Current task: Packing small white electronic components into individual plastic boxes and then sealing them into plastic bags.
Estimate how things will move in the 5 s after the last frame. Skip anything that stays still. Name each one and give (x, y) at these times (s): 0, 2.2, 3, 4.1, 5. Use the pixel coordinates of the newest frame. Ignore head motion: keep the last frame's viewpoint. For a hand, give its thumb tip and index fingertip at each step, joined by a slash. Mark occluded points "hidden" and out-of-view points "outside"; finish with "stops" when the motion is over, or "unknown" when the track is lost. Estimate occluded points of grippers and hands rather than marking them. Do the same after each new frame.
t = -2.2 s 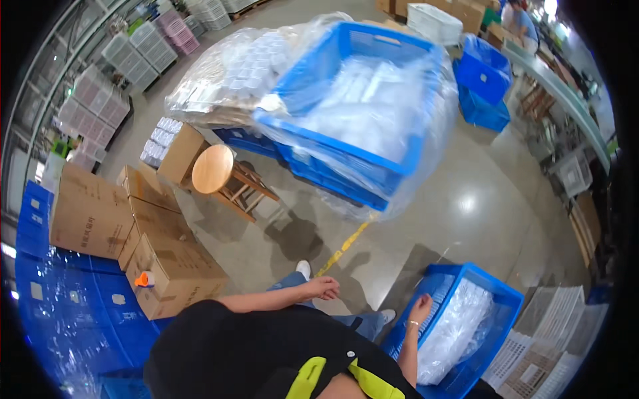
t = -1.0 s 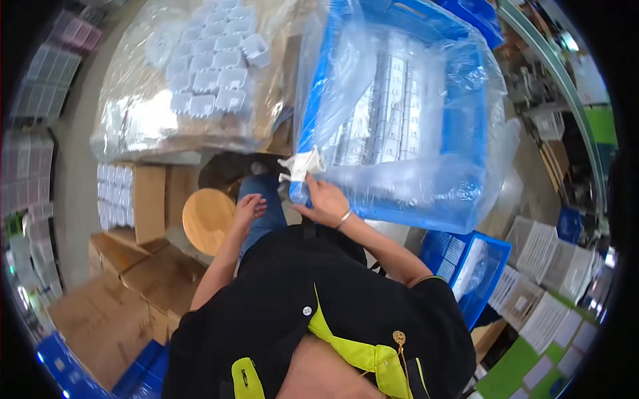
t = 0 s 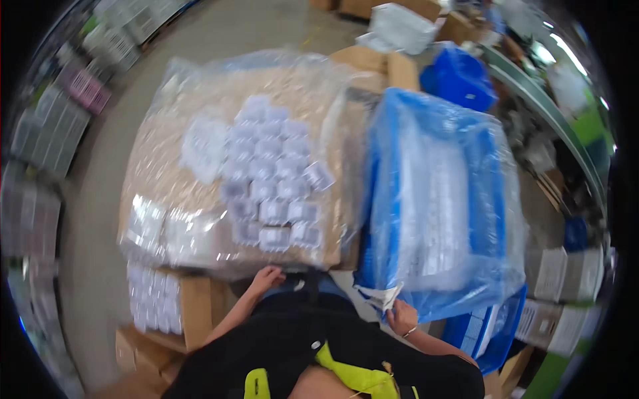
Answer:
handful of white plastic hooks: hidden hidden (203, 139) (200, 147) (223, 214)
left hand: (280, 269)/(283, 271) (205, 156)/(206, 141) (205, 142)/(201, 137) (194, 140)/(200, 139) (214, 201)/(220, 201)
right hand: (389, 312)/(394, 304) (262, 304)/(263, 304) (254, 326)/(255, 326) (263, 294)/(265, 294) (239, 210)/(239, 203)

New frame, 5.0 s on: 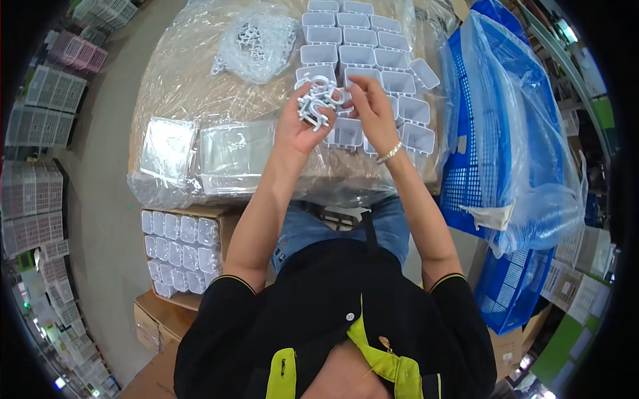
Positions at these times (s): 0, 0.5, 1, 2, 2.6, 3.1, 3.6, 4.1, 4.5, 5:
handful of white plastic hooks: (318, 103) (338, 126) (383, 134) (462, 217) (463, 214) (465, 208) (441, 192) (352, 167) (356, 163) (372, 169)
left hand: (304, 83)/(315, 83) (335, 105)/(347, 105) (377, 114)/(387, 117) (473, 206)/(470, 212) (474, 203)/(472, 208) (473, 195)/(473, 200) (444, 173)/(446, 181) (347, 146)/(359, 149) (352, 141)/(365, 146) (374, 151)/(382, 155)
right hand: (353, 92)/(348, 85) (360, 109)/(365, 105) (478, 205)/(478, 204) (474, 221)/(474, 215) (474, 217)/(474, 210) (482, 217)/(483, 209) (455, 204)/(453, 201) (387, 151)/(393, 140) (382, 152)/(382, 146) (395, 141)/(393, 133)

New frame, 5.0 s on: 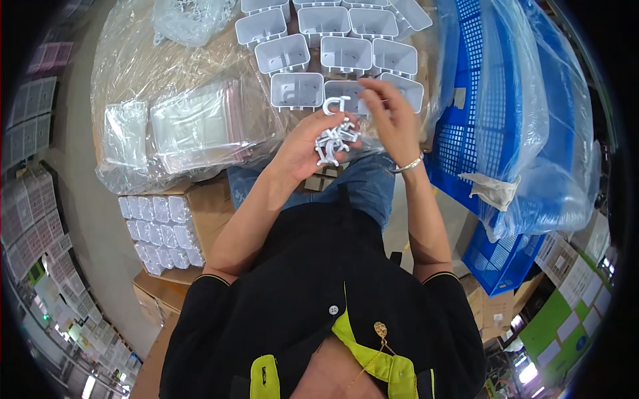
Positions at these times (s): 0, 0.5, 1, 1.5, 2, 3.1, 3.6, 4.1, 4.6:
handful of white plastic hooks: (335, 138) (291, 134) (277, 133) (274, 126) (293, 126) (317, 107) (332, 97) (337, 97) (330, 86)
white plastic hook: hidden hidden hidden hidden hidden (334, 88) (404, 65) hidden hidden
white plastic hook: hidden hidden hidden hidden hidden hidden hidden (341, 67) (383, 25)
left hand: (338, 114)/(350, 117) (280, 112)/(303, 107) (266, 109)/(290, 101) (260, 103)/(285, 91) (282, 98)/(309, 93) (305, 80)/(322, 87) (323, 71)/(339, 78) (326, 66)/(343, 76) (315, 61)/(335, 66)
right hand: (368, 98)/(366, 88) (323, 75)/(321, 65) (313, 98)/(306, 95) (292, 80)/(290, 75) (308, 104)/(299, 94) (340, 97)/(340, 87) (399, 61)/(404, 53) (353, 65)/(347, 62) (373, 48)/(373, 40)

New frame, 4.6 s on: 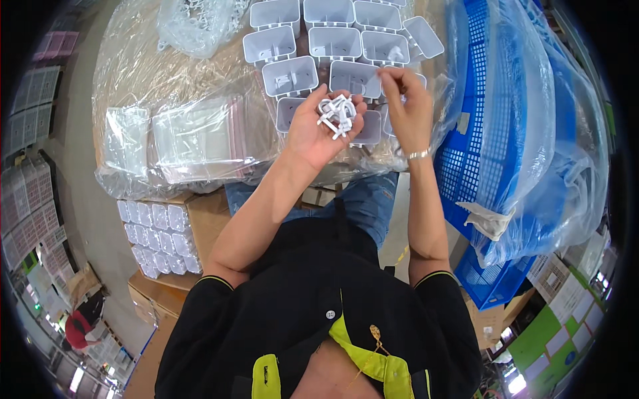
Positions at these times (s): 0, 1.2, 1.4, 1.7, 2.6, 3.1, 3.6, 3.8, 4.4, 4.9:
handful of white plastic hooks: (336, 115) (336, 94) (323, 90) (310, 73) (234, 77) (243, 65) (245, 54) (265, 46) (299, 41) (307, 39)
white plastic hook: hidden (394, 54) (371, 53) (325, 25) hidden hidden hidden hidden hidden hidden
white plastic hook: hidden hidden hidden hidden hidden (249, 26) outside outside hidden hidden
white plastic hook: hidden hidden hidden hidden hidden hidden hidden (253, 30) (306, 8) outside
left hand: (323, 86)/(343, 94) (318, 71)/(344, 72) (303, 68)/(329, 67) (289, 52)/(317, 48) (219, 67)/(235, 58) (226, 52)/(248, 44) (217, 48)/(252, 31) (226, 34)/(267, 26) (296, 29)/(298, 27) (300, 27)/(304, 26)
right hand: (383, 78)/(384, 69) (393, 62)/(398, 59) (373, 60)/(379, 54) (354, 44)/(355, 34) (278, 47)/(280, 31) (271, 38)/(267, 39) (259, 44)/(262, 25) (258, 50)/(260, 36) (316, 16)/(309, 16) (326, 23)/(317, 9)

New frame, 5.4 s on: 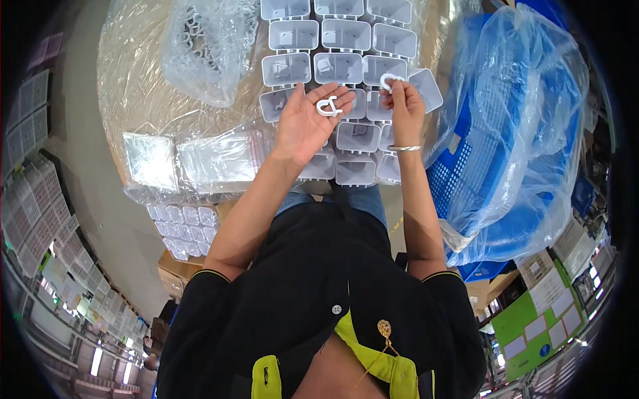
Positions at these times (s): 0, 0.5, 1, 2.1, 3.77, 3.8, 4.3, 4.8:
handful of white plastic hooks: hidden hidden hidden (195, 47) (281, 65) (285, 61) (299, 52) (317, 50)
white plastic hook: hidden hidden hidden hidden (293, 53) (300, 48) (333, 35) hidden
left hand: (302, 85)/(336, 86) (371, 106)/(377, 105) (237, 66)/(248, 65) (193, 46)/(189, 41) (286, 56)/(290, 51) (289, 55)/(294, 51) (309, 43)/(316, 42) (328, 40)/(330, 39)
right hand: (391, 84)/(385, 82) (374, 122)/(378, 111) (424, 99)/(430, 93) (415, 102)/(415, 96) (293, 60)/(291, 49) (299, 57)/(297, 48) (339, 48)/(344, 43) (342, 55)/(346, 46)

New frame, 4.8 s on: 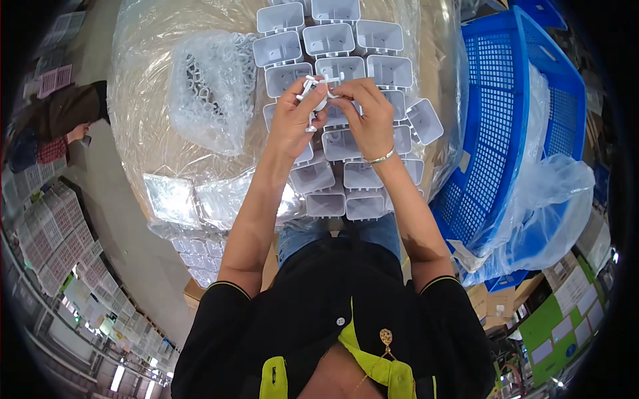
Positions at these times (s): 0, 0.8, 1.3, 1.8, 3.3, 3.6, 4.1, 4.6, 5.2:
handful of white plastic hooks: (313, 98) (348, 105) (358, 101) (356, 88) (276, 91) (270, 84) (269, 74) hidden hidden
white plastic hook: hidden hidden (369, 95) (389, 41) hidden hidden hidden hidden hidden
white plastic hook: hidden hidden hidden hidden hidden (285, 78) (292, 67) (287, 38) hidden
left hand: (321, 86)/(324, 83) (364, 109)/(364, 98) (359, 79)/(370, 81) (353, 65)/(365, 72) (242, 72)/(272, 66) (244, 76)/(267, 64) (261, 72)/(266, 63) (260, 51)/(265, 45) (227, 92)/(225, 85)
right hand: (338, 99)/(340, 91) (363, 91)/(362, 84) (382, 96)/(379, 83) (394, 49)/(396, 44) (293, 50)/(291, 40) (287, 73)/(283, 65) (293, 50)/(287, 53) (282, 27)/(284, 30) outside

